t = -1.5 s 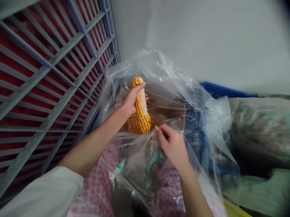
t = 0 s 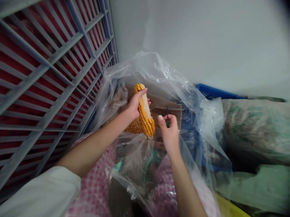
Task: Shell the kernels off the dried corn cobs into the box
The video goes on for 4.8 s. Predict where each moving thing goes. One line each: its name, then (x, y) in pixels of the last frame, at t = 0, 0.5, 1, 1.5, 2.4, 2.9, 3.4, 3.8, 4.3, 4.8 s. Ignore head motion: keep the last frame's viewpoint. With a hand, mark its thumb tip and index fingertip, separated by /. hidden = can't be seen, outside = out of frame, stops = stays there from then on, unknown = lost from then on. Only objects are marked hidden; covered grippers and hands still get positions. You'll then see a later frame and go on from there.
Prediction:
small green-handled screwdriver: (168, 119) (153, 122) (153, 125) (152, 125) (157, 121) (157, 123) (156, 121) (155, 123) (155, 125) (165, 121)
right hand: (159, 117)/(164, 120) (144, 120)/(146, 121) (146, 120)/(145, 123) (147, 119)/(145, 125) (152, 118)/(149, 118) (148, 124)/(147, 115) (147, 122)/(146, 117) (146, 124)/(147, 118) (147, 122)/(147, 119) (161, 117)/(156, 116)

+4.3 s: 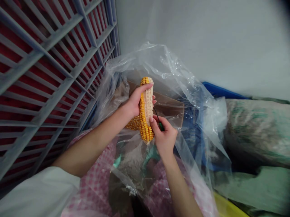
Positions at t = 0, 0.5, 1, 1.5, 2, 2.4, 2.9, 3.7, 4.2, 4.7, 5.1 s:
dried yellow corn cob: (146, 110) (145, 105) (140, 98) (141, 98) (142, 98) (142, 98) (142, 98) (141, 100) (140, 101) (141, 103) (142, 100)
small green-handled screwdriver: (159, 123) (171, 119) (164, 132) (164, 132) (163, 132) (162, 132) (161, 132) (156, 130) (152, 129) (158, 126) (166, 125)
left hand: (154, 83)/(155, 92) (151, 79)/(153, 86) (144, 71)/(145, 78) (146, 72)/(146, 80) (147, 73)/(147, 80) (148, 75)/(148, 81) (149, 75)/(149, 81) (147, 76)/(147, 83) (147, 79)/(145, 84) (142, 80)/(140, 86) (145, 77)/(143, 84)
right hand: (151, 120)/(151, 117) (166, 116)/(160, 114) (157, 129)/(155, 131) (158, 129)/(155, 131) (158, 130)/(155, 133) (157, 129)/(155, 134) (157, 130)/(155, 134) (154, 128)/(153, 132) (151, 127)/(148, 130) (154, 121)/(150, 126) (160, 121)/(158, 124)

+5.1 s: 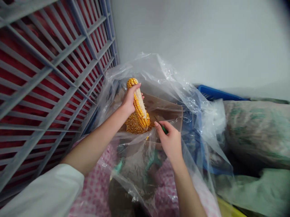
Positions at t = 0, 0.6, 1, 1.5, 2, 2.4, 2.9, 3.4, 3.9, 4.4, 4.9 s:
small green-handled screwdriver: (162, 127) (157, 124) (158, 123) (154, 124) (163, 127) (164, 130) (163, 132) (158, 133) (169, 125) (166, 133) (161, 134)
left hand: (140, 83)/(139, 90) (146, 85)/(145, 91) (142, 83)/(142, 91) (143, 83)/(144, 91) (138, 77)/(142, 86) (138, 76)/(142, 83) (144, 81)/(147, 88) (145, 87)/(145, 94) (142, 83)/(141, 90) (142, 80)/(147, 87) (142, 83)/(146, 90)
right hand: (156, 124)/(155, 127) (152, 120)/(151, 121) (147, 122)/(152, 117) (147, 122)/(147, 121) (156, 124)/(154, 125) (159, 129)/(157, 130) (157, 131)/(154, 135) (152, 130)/(150, 134) (165, 124)/(165, 131) (159, 131)/(159, 137) (154, 131)/(155, 138)

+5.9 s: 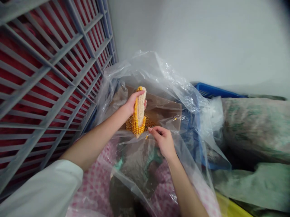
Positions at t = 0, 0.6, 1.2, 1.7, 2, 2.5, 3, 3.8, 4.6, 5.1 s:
dried yellow corn cob: (140, 112) (141, 116) (144, 106) (144, 107) (143, 108) (143, 106) (143, 105) (142, 103) (137, 98) (136, 98)
small green-handled screwdriver: (154, 130) (153, 126) (159, 116) (154, 121) (153, 120) (155, 113) (155, 117) hidden (160, 119) (161, 120)
left hand: (144, 92)/(145, 97) (140, 99)/(140, 102) (147, 84)/(147, 91) (147, 86)/(148, 93) (147, 86)/(147, 93) (144, 82)/(146, 90) (145, 82)/(147, 90) (142, 79)/(145, 83) (131, 68)/(141, 74) (130, 67)/(142, 75)
right hand: (149, 128)/(149, 134) (152, 124)/(150, 131) (159, 118)/(158, 125) (149, 118)/(149, 126) (149, 117)/(148, 125) (157, 114)/(149, 121) (149, 116)/(148, 120) unknown

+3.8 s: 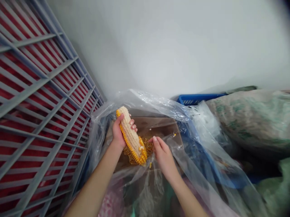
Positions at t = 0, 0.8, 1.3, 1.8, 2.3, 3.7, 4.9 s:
dried yellow corn cob: (131, 137) (125, 133) (124, 134) (127, 134) (132, 135) (138, 141) hidden
small green-handled screwdriver: hidden (154, 148) (155, 149) (155, 152) (155, 154) hidden hidden
left hand: (125, 115)/(129, 116) (113, 110)/(123, 111) (112, 109)/(124, 111) (121, 112)/(128, 114) (129, 115)/(134, 119) (132, 116)/(138, 120) unknown

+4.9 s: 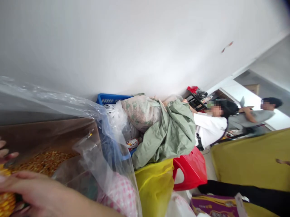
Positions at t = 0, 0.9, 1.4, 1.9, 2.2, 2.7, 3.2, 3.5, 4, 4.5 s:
small green-handled screwdriver: hidden hidden hidden hidden (20, 177) (23, 179) (28, 177) (26, 178) (27, 179) (38, 172)

